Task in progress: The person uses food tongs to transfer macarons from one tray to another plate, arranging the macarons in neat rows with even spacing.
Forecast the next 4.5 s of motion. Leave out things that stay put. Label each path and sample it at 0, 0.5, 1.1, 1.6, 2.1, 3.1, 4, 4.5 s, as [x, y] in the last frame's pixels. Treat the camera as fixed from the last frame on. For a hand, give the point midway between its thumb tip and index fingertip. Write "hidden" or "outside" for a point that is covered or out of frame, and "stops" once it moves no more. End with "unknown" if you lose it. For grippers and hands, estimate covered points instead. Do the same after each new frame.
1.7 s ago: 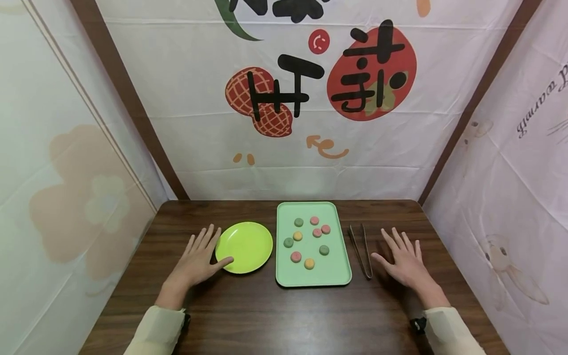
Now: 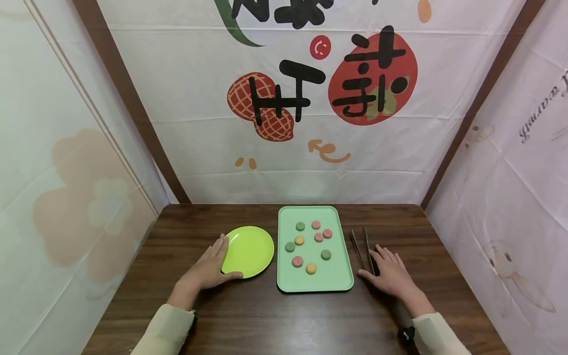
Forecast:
metal food tongs: [365, 253] [366, 250] [367, 247] [370, 242] [366, 235] [329, 231] [323, 232] [323, 232]
right hand: [353, 259] [357, 260] [363, 259] [367, 250] [365, 242] [328, 237] [319, 237] [317, 237]

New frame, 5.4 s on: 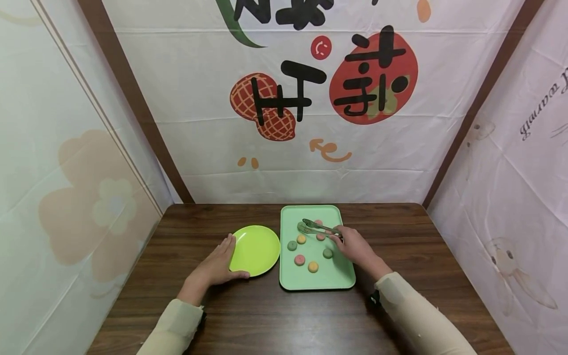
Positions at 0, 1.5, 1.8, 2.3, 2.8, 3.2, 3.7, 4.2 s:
metal food tongs: [323, 230] [303, 231] [297, 232] [284, 235] [276, 236] [270, 237] [265, 239] [263, 239]
green macaron: [302, 226] [282, 228] [275, 230] [263, 233] [255, 235] [250, 237] [245, 239] [243, 240]
right hand: [319, 237] [301, 235] [295, 238] [284, 240] [276, 241] [270, 241] [265, 242] [262, 242]

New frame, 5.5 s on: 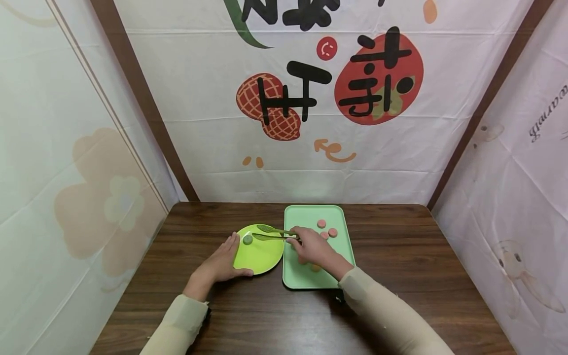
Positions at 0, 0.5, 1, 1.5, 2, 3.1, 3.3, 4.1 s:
metal food tongs: [277, 234] [291, 230] [307, 230] [319, 233] [326, 238] stops
right hand: [276, 238] [292, 235] [306, 237] [317, 237] [326, 247] stops

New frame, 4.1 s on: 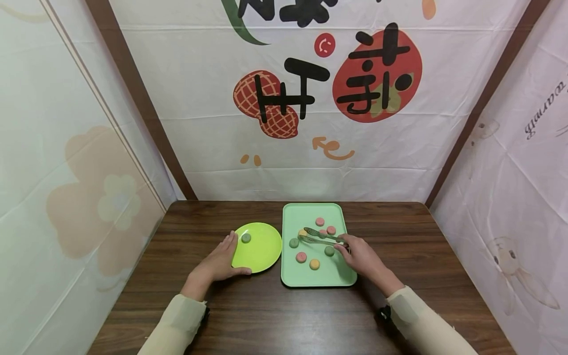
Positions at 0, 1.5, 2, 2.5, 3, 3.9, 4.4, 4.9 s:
metal food tongs: [324, 238] [302, 234] [295, 235] [290, 235] [284, 236] [278, 238] stops
yellow macaron: [303, 233] [280, 231] [273, 231] [268, 232] [263, 234] [258, 236] stops
right hand: [323, 244] [301, 240] [294, 241] [289, 241] [285, 242] [278, 243] stops

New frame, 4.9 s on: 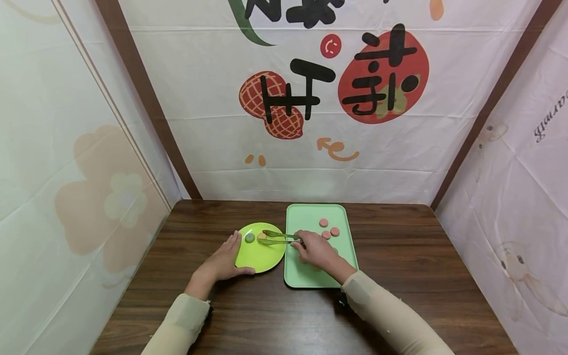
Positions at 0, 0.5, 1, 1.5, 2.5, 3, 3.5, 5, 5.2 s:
metal food tongs: [281, 239] [282, 239] [282, 239] [285, 236] [302, 234] [311, 234] [317, 237] [320, 245] [320, 246]
right hand: [282, 244] [282, 244] [281, 244] [285, 241] [302, 240] [309, 239] [315, 242] [320, 252] [320, 252]

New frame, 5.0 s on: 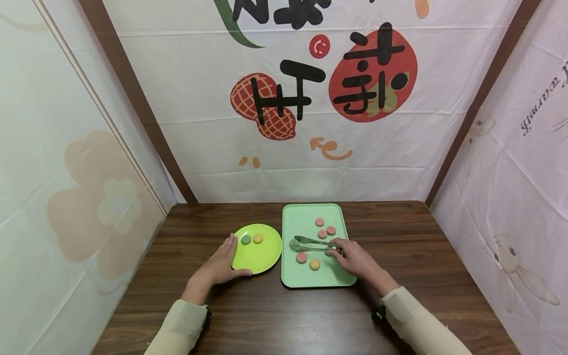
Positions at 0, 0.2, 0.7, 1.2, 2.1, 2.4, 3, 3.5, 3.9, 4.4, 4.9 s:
metal food tongs: [316, 245] [316, 245] [316, 245] [315, 245] [314, 241] [312, 238] [309, 236] [303, 236] [301, 238] [297, 237] [292, 238]
green macaron: [294, 244] [294, 244] [293, 243] [293, 243] [292, 239] [290, 236] [287, 234] [281, 235] [278, 237] [274, 238] [272, 238]
right hand: [316, 251] [316, 252] [316, 251] [315, 251] [315, 247] [314, 246] [309, 240] [304, 244] [300, 243] [295, 243] [291, 242]

